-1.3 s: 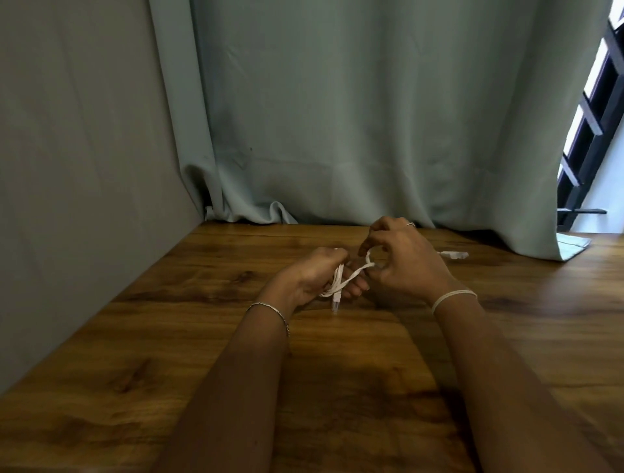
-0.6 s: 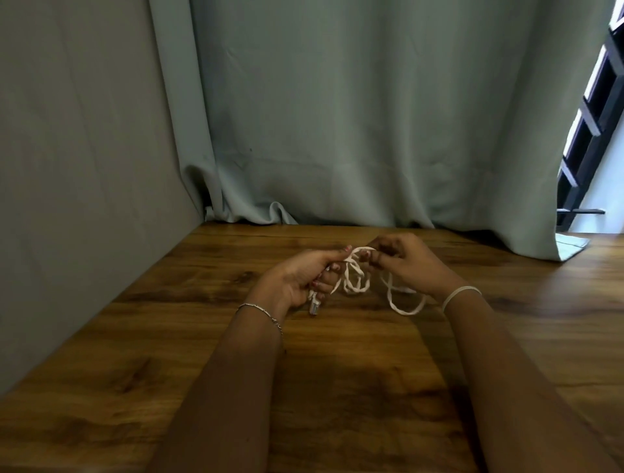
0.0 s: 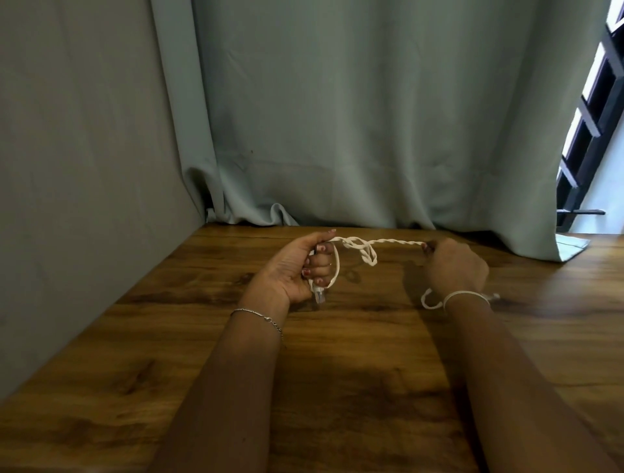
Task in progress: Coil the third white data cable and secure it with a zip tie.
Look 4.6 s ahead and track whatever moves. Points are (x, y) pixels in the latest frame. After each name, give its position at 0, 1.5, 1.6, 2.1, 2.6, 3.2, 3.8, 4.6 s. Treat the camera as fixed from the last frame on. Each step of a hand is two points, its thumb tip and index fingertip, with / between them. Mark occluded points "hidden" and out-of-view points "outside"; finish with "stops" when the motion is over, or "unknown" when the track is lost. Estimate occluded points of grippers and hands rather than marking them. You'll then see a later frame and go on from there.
white data cable: (361, 250) (341, 249) (345, 249) (365, 268) (354, 262) (362, 259) (370, 283) (368, 270)
left hand: (336, 234)/(319, 250) (334, 241)/(324, 253) (333, 239)/(321, 252) (343, 239)/(333, 252) (333, 227)/(325, 242) (333, 227)/(325, 240) (352, 234)/(338, 245) (351, 237)/(339, 250)
right hand: (434, 245)/(437, 253) (364, 255)/(359, 248) (371, 249)/(362, 245) (379, 218)/(388, 242) (376, 258)/(381, 244) (408, 231)/(399, 250) (391, 209)/(381, 214) (394, 226)/(392, 223)

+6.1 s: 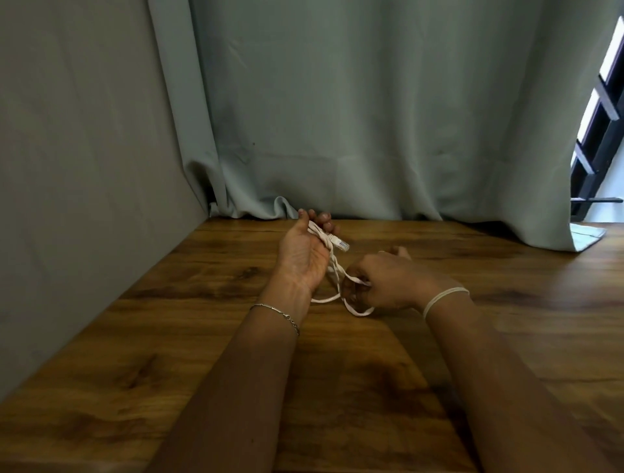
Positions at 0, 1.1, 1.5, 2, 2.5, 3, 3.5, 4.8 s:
white data cable: (335, 263) (375, 278) (372, 265) (376, 250) (362, 267) (355, 264) (350, 265) (329, 248)
left hand: (305, 211)/(318, 213) (372, 240)/(357, 259) (371, 246)/(358, 263) (353, 236)/(340, 249) (353, 237)/(344, 251) (344, 231)/(337, 247) (341, 226)/(338, 240) (275, 199)/(286, 205)
right hand: (353, 293)/(348, 293) (376, 246)/(368, 245) (397, 233)/(395, 239) (433, 238)/(432, 237) (383, 261)/(391, 255) (388, 214)/(382, 232) (356, 241)/(352, 237) (345, 268)/(337, 261)

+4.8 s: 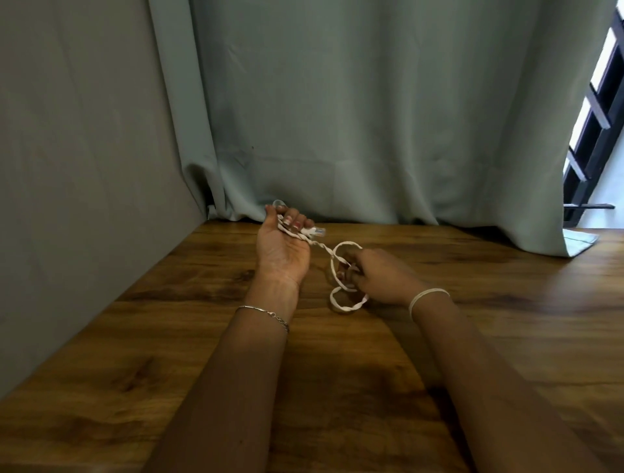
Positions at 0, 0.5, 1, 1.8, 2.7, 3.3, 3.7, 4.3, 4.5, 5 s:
white data cable: (327, 252) (331, 269) (343, 257) (358, 265) (341, 244) (329, 246) (341, 262) (362, 258) (363, 254) (365, 268)
left hand: (274, 202)/(285, 209) (318, 212)/(329, 219) (333, 216)/(345, 236) (373, 233)/(370, 274) (321, 205)/(339, 220) (309, 208)/(325, 215) (335, 228)/(342, 246) (380, 238)/(360, 265) (378, 251)/(369, 267) (384, 262)/(383, 280)
right hand: (342, 271)/(335, 265) (335, 290)/(338, 291) (363, 247)/(358, 237) (375, 215)/(381, 217) (347, 269)/(348, 251) (331, 289)/(338, 286) (352, 275)/(354, 276) (397, 230)/(369, 251) (418, 211)/(377, 239) (418, 215)/(411, 210)

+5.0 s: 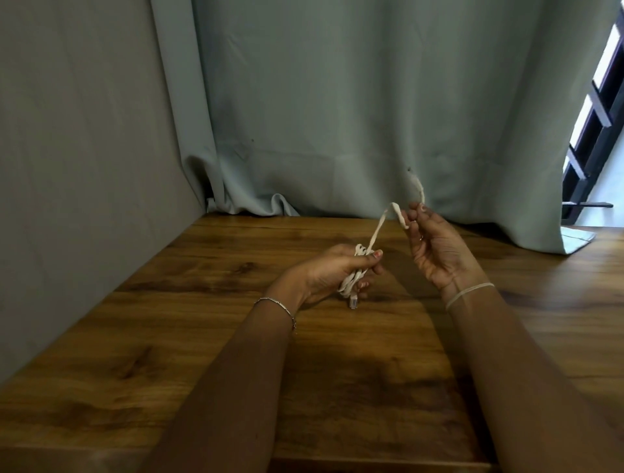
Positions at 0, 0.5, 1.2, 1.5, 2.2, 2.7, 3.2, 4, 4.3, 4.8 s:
white data cable: (363, 261) (351, 238) (315, 232) (319, 240) (334, 236) (341, 261) (341, 267) (336, 260) (340, 256) (352, 258)
left hand: (381, 255)/(380, 274) (347, 206)/(350, 228) (296, 197)/(313, 208) (310, 206)/(323, 217) (340, 220)/(344, 251) (329, 205)/(359, 271) (335, 214)/(355, 276) (338, 230)/(351, 258) (336, 220)/(352, 247) (355, 211)/(349, 225)
right hand: (416, 209)/(409, 204) (391, 236)/(382, 240) (337, 261)/(357, 286) (325, 301)/(341, 316) (345, 253)/(344, 248) (344, 239)/(354, 231) (348, 236)/(344, 238) (346, 224)/(335, 232) (350, 221)/(341, 226) (361, 218)/(355, 224)

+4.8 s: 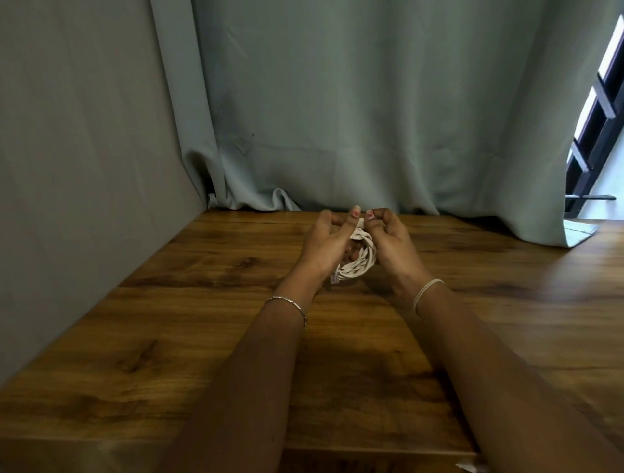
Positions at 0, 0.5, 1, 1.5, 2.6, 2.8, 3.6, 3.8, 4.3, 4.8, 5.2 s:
white data cable: (355, 253) (368, 250) (352, 242) (343, 247) (341, 246) (341, 249) (350, 257) (351, 259) (353, 248) (350, 248) (351, 253)
left hand: (358, 205)/(352, 220) (382, 233)/(364, 221) (356, 218)/(344, 214) (346, 224)/(332, 218) (350, 220)/(337, 235) (349, 219)/(339, 237) (360, 242)/(350, 248) (356, 240)/(351, 255) (354, 223)/(355, 236) (353, 229)/(346, 230) (353, 234)/(358, 217)
right hand: (363, 212)/(358, 218) (369, 223)/(368, 225) (363, 222)/(349, 232) (343, 262)/(340, 246) (329, 257)/(344, 230) (334, 249)/(353, 228) (386, 218)/(389, 211) (381, 218)/(383, 211) (363, 233)/(353, 238) (351, 256)/(348, 239) (349, 260)/(344, 255)

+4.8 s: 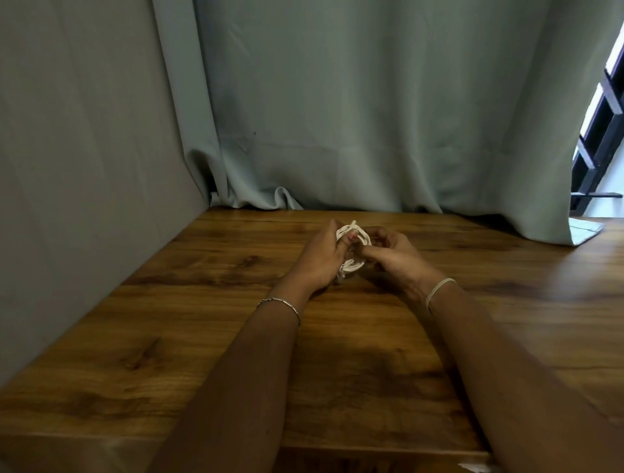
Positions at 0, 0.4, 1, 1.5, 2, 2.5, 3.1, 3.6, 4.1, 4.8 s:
white data cable: (352, 247) (353, 251) (342, 249) (340, 248) (344, 241) (344, 245) (345, 250) (341, 251) (348, 240) (367, 242)
left hand: (354, 228)/(348, 228) (355, 232)/(360, 215) (344, 223)/(336, 236) (341, 216)/(341, 235) (353, 230)/(348, 213) (347, 230)/(337, 222) (347, 224)/(347, 233) (351, 219)/(350, 233) (355, 228)/(352, 228) (371, 233)/(368, 215)
right hand: (352, 254)/(350, 238) (350, 258)/(346, 254) (342, 252)/(356, 229) (347, 233)/(350, 226) (364, 227)/(364, 221) (366, 226)/(365, 223) (364, 226)/(362, 223) (342, 249)/(344, 231) (365, 233)/(373, 226) (386, 230)/(395, 224)

